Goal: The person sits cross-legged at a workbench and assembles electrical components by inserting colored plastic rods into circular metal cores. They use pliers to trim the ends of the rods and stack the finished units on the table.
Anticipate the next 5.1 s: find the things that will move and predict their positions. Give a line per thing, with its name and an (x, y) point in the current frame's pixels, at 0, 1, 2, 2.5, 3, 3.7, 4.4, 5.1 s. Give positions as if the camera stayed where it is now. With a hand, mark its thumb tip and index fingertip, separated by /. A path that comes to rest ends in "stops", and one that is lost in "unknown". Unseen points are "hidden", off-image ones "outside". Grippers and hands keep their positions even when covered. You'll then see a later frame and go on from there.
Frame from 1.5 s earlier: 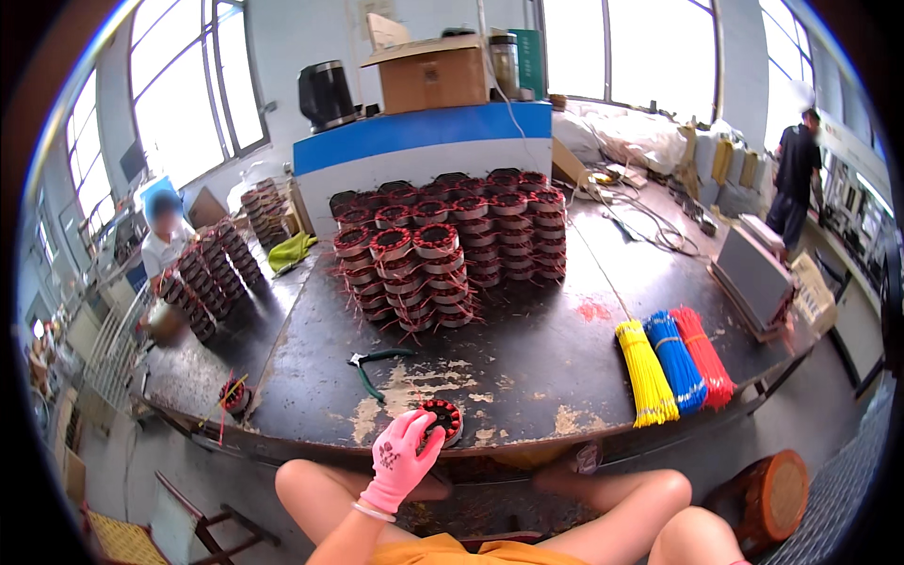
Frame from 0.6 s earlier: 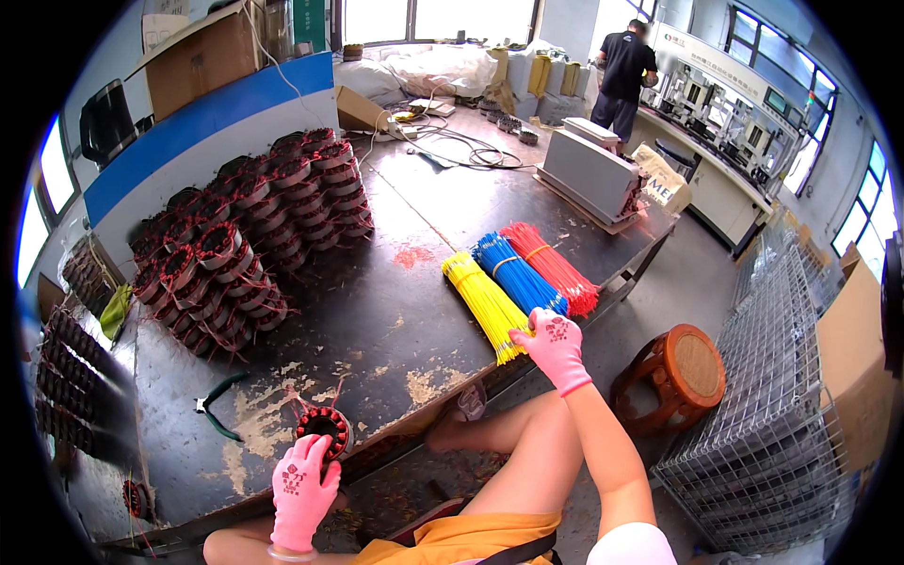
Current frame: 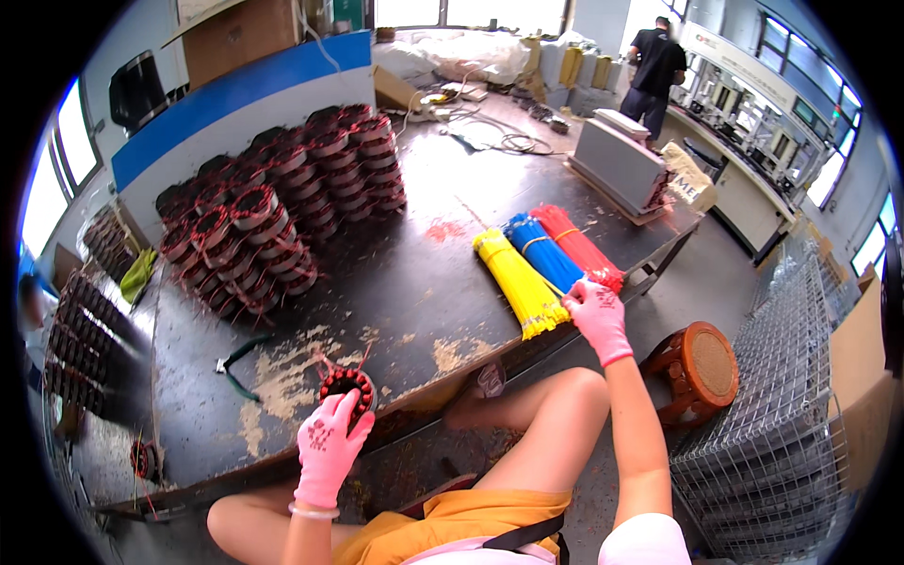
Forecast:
round metal stator core with red windings: (346, 391) (338, 389) (350, 367) (350, 371) (359, 346) (354, 362) (346, 370) (330, 389)
yellow plastic rod: (545, 281) (468, 276) (450, 197) (386, 246) (333, 244) (275, 281) (284, 312) (302, 326)
left hand: (371, 420)/(355, 397) (341, 417)/(339, 397) (373, 389)/(362, 369) (372, 395)/(363, 377) (375, 358)/(376, 351) (378, 384)/(366, 361) (370, 393)/(357, 369) (346, 413)/(339, 391)
right hand: (564, 299)/(573, 300) (561, 328)/(552, 329) (516, 293)/(489, 298) (462, 321)/(440, 325) (415, 280)/(385, 290) (400, 364)/(374, 381) (399, 386)/(380, 405) (412, 392)/(394, 403)

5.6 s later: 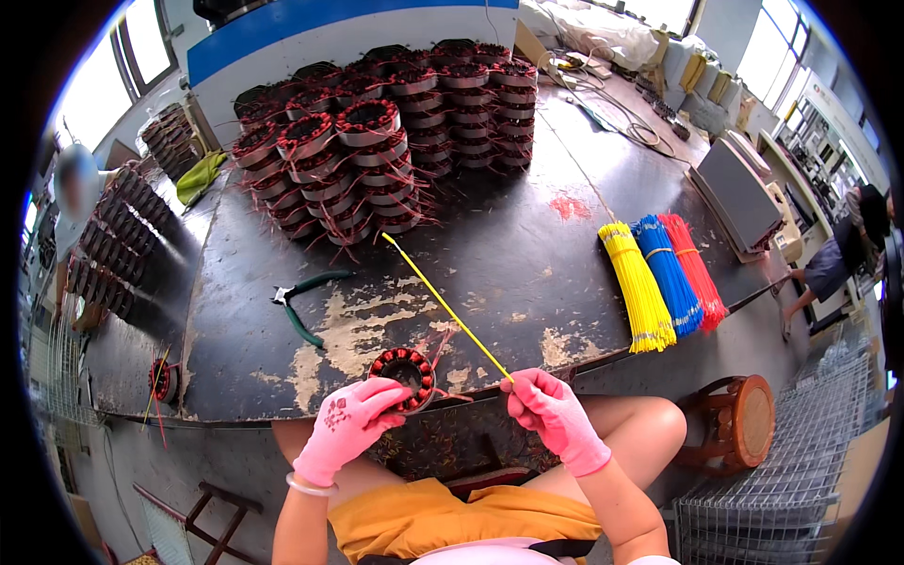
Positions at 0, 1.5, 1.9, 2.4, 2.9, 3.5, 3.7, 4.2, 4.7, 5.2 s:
round metal stator core with red windings: (401, 380) (414, 390) (415, 393) (406, 384) (397, 376) (399, 372) (395, 371) (398, 371) (395, 373) (402, 373)
yellow plastic rod: (446, 307) (391, 366) (392, 367) (375, 389) (382, 385) stops
left hand: (404, 418)/(405, 392) (423, 356)/(428, 333) (424, 362)/(431, 345) (431, 377)/(432, 367) (446, 377)/(443, 364) (446, 381)/(443, 372) (445, 381)/(444, 372) stops
right hand: (518, 381)/(503, 386) (437, 357)/(433, 363) (461, 377)/(458, 367) (459, 369)/(458, 358) (460, 362)/(459, 355) (464, 377)/(454, 356) (461, 378)/(458, 390) (459, 364)/(467, 373) (465, 376)/(461, 392) (468, 373)/(478, 383)

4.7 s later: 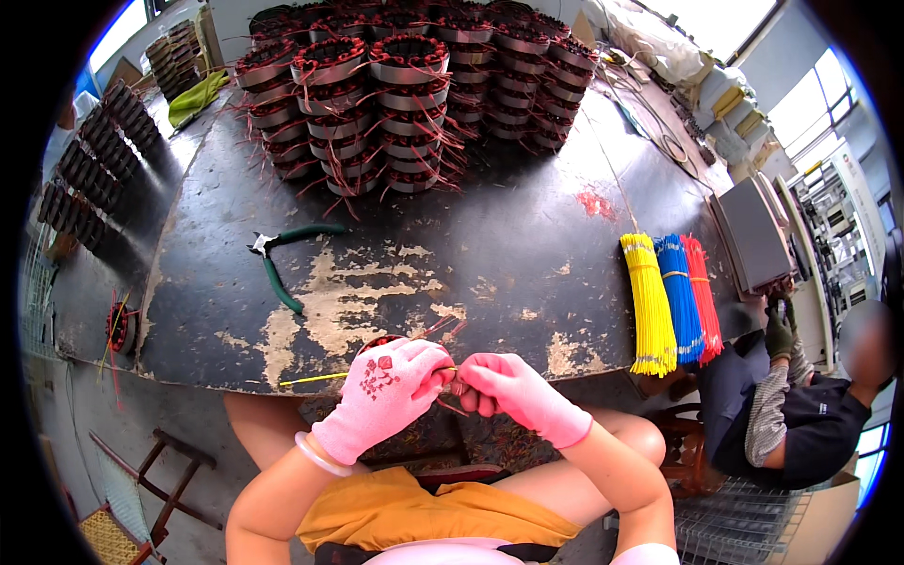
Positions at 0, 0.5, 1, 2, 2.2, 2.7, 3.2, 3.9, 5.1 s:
round metal stator core with red windings: (386, 357) (395, 358) (388, 357) (392, 357) (390, 357) (393, 358) (393, 358) (399, 374) (399, 379)
left hand: (439, 378)/(443, 365) (447, 381)/(450, 370) (441, 378)/(445, 367) (442, 381)/(447, 371) (441, 381)/(446, 371) (441, 382)/(447, 374) (444, 381)/(446, 374) (426, 360)/(427, 343) (425, 355)/(421, 332)
right hand: (464, 372)/(455, 387) (470, 370)/(476, 381) (460, 379)/(467, 361) (466, 379)/(466, 361) (462, 393)/(455, 388) (460, 364)/(447, 383) (466, 383)/(477, 378) (441, 367)/(459, 367) (685, 336)/(693, 339)

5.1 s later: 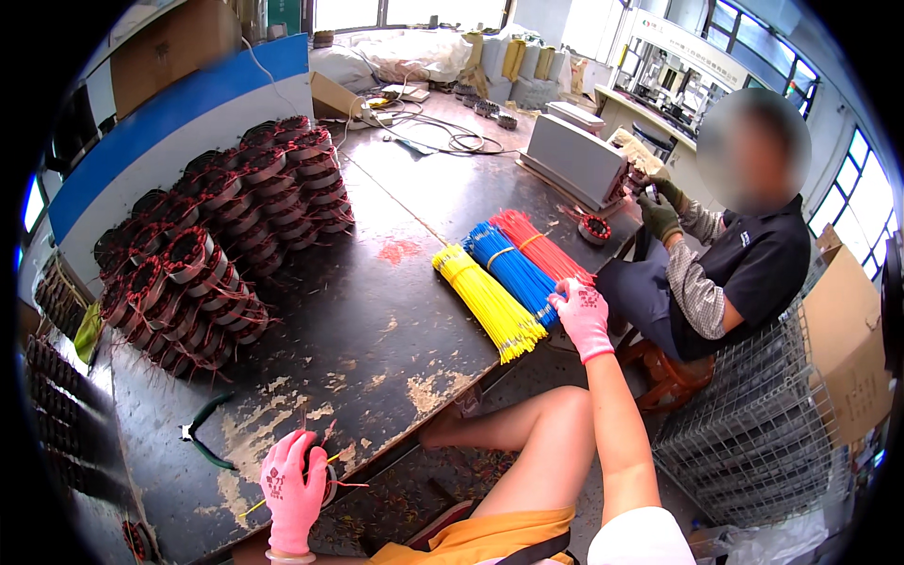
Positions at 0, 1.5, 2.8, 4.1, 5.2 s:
round metal stator core with red windings: (315, 482) (320, 484) (305, 468) stops
left hand: (320, 455)/(310, 440) (319, 453)/(313, 439) (341, 458)/(339, 449) (343, 458)/(341, 449) (342, 467)/(342, 458)
right hand: (549, 295)/(560, 291) (341, 450)/(338, 442) (359, 454)/(338, 427) (362, 449)/(360, 440) (356, 454)/(358, 464)

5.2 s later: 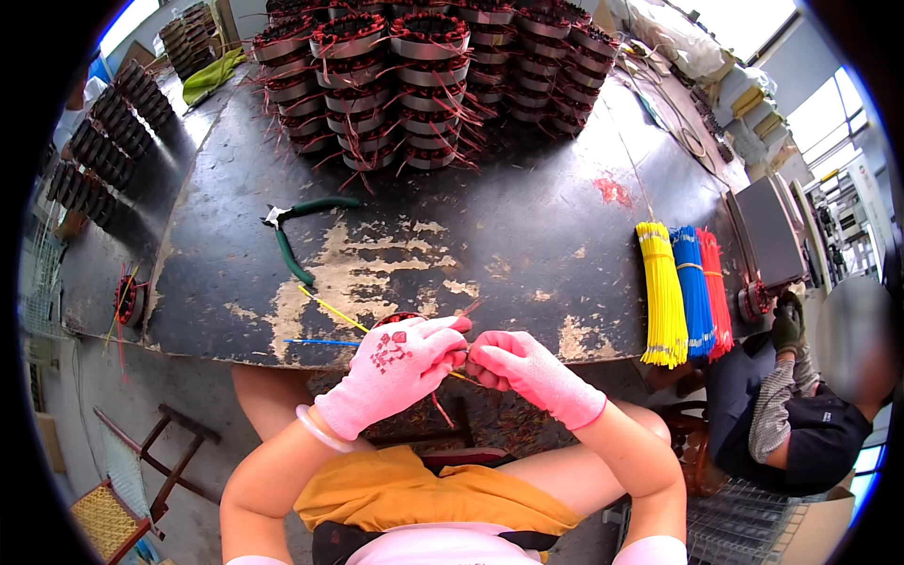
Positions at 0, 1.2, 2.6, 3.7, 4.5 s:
round metal stator core with red windings: (400, 335) (403, 335) (406, 335) (404, 355) (402, 357)
blue plastic rod: (373, 345) (375, 343) (377, 342) (411, 335) (411, 335)
left hand: (449, 358)/(456, 349) (459, 364)/(460, 350) (452, 358)/(457, 348) (409, 317)/(423, 287) (409, 324)/(421, 299)
right hand: (474, 354)/(466, 364) (497, 366)/(505, 342) (497, 329)/(488, 344) (701, 329)/(691, 336) (704, 347)/(689, 352)

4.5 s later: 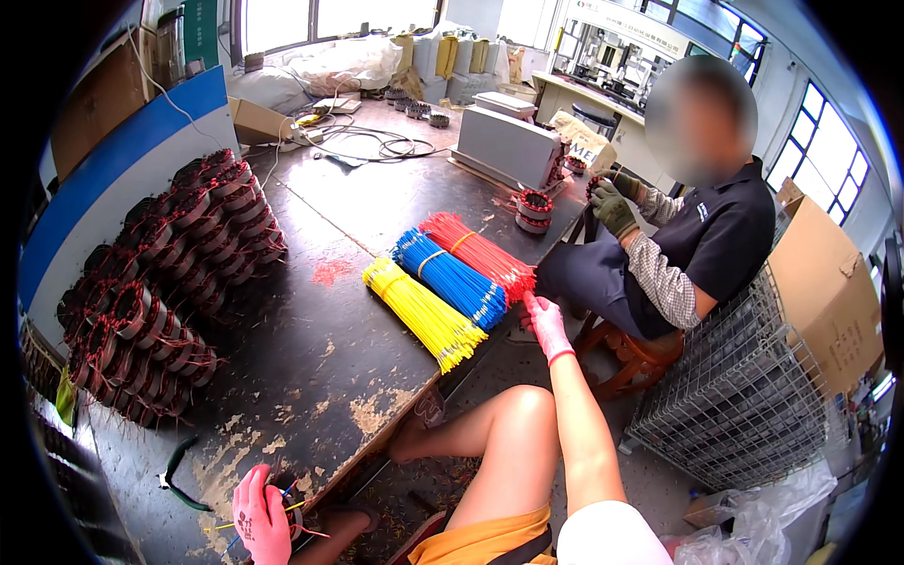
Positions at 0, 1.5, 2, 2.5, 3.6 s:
red plastic rod: hidden hidden (486, 243) (562, 201) (233, 546)
right hand: (526, 289)/(521, 303) (505, 252)/(512, 254) (513, 252)/(519, 252) (566, 243)/(566, 252) (310, 470)/(306, 460)

